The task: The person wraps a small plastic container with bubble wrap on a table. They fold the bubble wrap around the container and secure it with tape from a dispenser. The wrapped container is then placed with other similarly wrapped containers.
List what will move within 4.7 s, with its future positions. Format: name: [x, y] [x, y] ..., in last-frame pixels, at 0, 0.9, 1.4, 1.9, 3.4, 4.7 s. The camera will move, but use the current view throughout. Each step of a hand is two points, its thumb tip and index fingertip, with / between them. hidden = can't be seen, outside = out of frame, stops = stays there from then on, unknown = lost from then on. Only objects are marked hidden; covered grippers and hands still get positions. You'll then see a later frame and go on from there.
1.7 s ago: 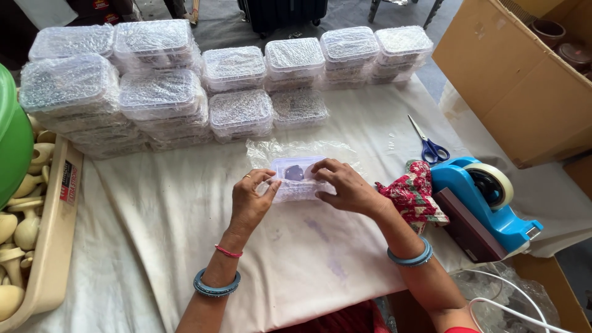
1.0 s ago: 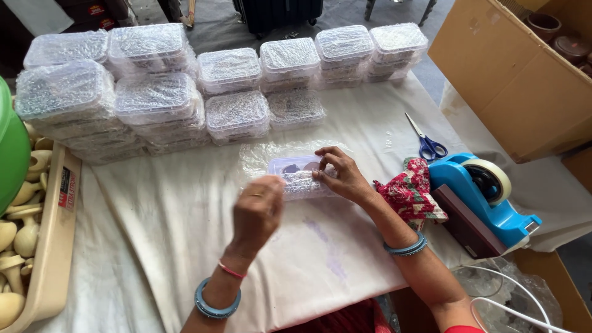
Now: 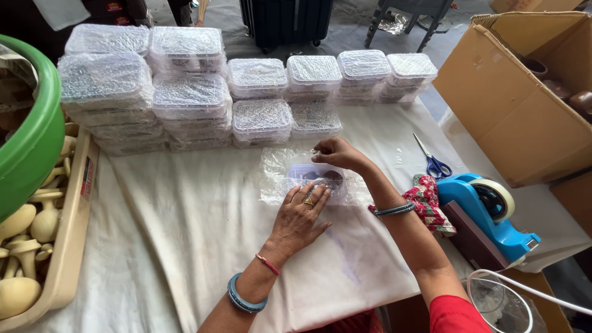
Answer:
small clear plastic container: [315, 183] [322, 189] [326, 189] [323, 189] [316, 189] [323, 199]
bubble wrap sheet: [309, 176] [323, 183] [323, 185] [319, 184] [311, 186] [316, 190]
left hand: [329, 224]/[328, 189] [321, 206]/[320, 163] [319, 209]/[318, 179] [319, 209]/[318, 179] [314, 234]/[304, 231] [306, 200]/[303, 200]
right hand: [313, 158]/[313, 152] [324, 188]/[321, 180] [347, 170]/[350, 157] [342, 177]/[342, 176] [323, 214]/[322, 172] [335, 224]/[332, 205]

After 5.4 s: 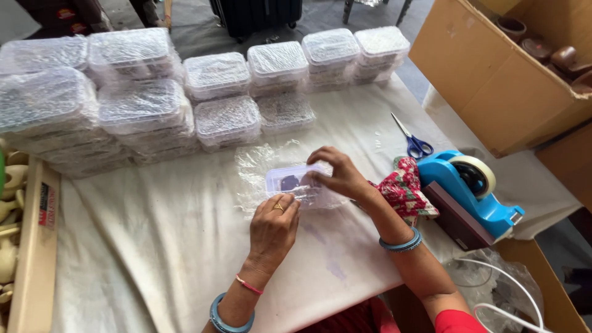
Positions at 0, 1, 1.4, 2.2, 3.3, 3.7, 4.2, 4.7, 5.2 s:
bubble wrap sheet: [287, 179] [293, 181] [294, 181] [301, 184] [295, 183] stops
left hand: [298, 211]/[296, 200] [290, 199]/[292, 189] [292, 209]/[291, 168] [295, 197]/[289, 181] [290, 189]/[286, 182] [286, 196]/[267, 176] [278, 195]/[270, 188] [275, 187]/[272, 186] [307, 197]/[298, 170]
right hand: [310, 176]/[310, 164] [299, 183]/[293, 177] [298, 191]/[289, 181] [326, 169]/[323, 167] [304, 182]/[293, 163] [309, 187]/[293, 180] [308, 187]/[291, 180] [308, 187]/[291, 180] [310, 180]/[305, 175]

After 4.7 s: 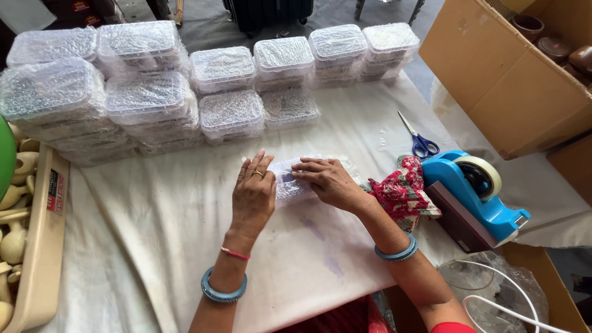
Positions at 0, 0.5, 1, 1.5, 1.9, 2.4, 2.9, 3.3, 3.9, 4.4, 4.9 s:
small clear plastic container: [294, 180] [299, 177] [304, 177] [306, 179] [309, 177] [310, 176] [301, 178] stops
left hand: [276, 182]/[274, 181] [308, 193]/[300, 165] [308, 187]/[301, 171] [303, 183]/[299, 174] [304, 179]/[300, 173] [305, 180]/[302, 173] [303, 181]/[290, 156] [303, 181]/[287, 162] [299, 181]/[289, 170] [291, 183]/[290, 174] [292, 179]/[289, 171]
right hand: [309, 182]/[293, 175] [311, 176]/[307, 170] [324, 160]/[320, 155] [322, 165]/[321, 160] [318, 176]/[318, 163] [317, 175]/[311, 164] [311, 170]/[302, 153] [311, 167]/[308, 162] [311, 180]/[309, 152] [311, 177]/[310, 156] [425, 206]/[425, 192]

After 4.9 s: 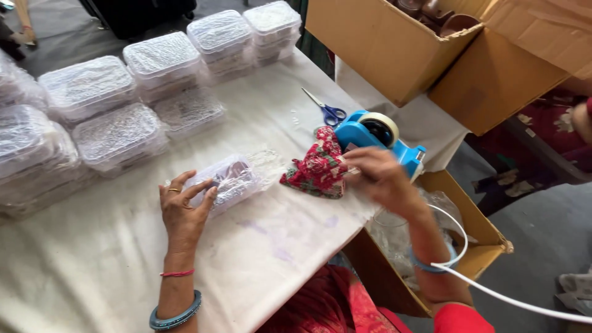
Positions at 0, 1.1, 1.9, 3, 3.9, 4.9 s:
strip of clear tape: hidden [420, 151] [422, 173] [223, 181] stops
right hand: [346, 178]/[343, 165] [421, 141]/[421, 140] [429, 170]/[426, 173] [228, 184]/[241, 183] [217, 170]/[228, 166] [225, 174]/[225, 158]

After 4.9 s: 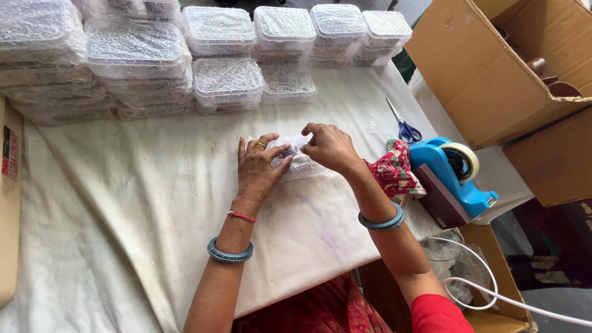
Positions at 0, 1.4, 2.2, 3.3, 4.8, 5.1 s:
left hand: [292, 158]/[290, 147] [288, 153]/[282, 135] [328, 173]/[314, 127] [326, 169]/[317, 143] stops
right hand: [303, 149]/[305, 135] [339, 150]/[334, 124] [324, 142]/[323, 138] [337, 149]/[333, 129] [330, 165]/[329, 140] [331, 146]/[332, 144]

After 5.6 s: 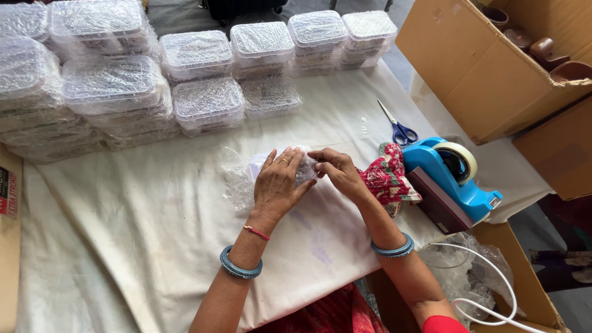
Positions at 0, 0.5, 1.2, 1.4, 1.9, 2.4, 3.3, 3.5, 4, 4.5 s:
left hand: [314, 182]/[301, 151] [314, 183]/[301, 155] [313, 185]/[291, 140] [313, 185]/[287, 144] [308, 184]/[296, 159] [305, 181]/[299, 161] [306, 182]/[298, 165] [304, 182]/[298, 165] stops
right hand: [319, 165]/[309, 156] [320, 162]/[315, 155] [305, 165]/[303, 152] [303, 167]/[300, 154] [303, 165]/[300, 155] [302, 165]/[298, 156] [309, 165]/[309, 156] [354, 179]/[354, 170] [485, 186]/[483, 183] [488, 182]/[490, 182]

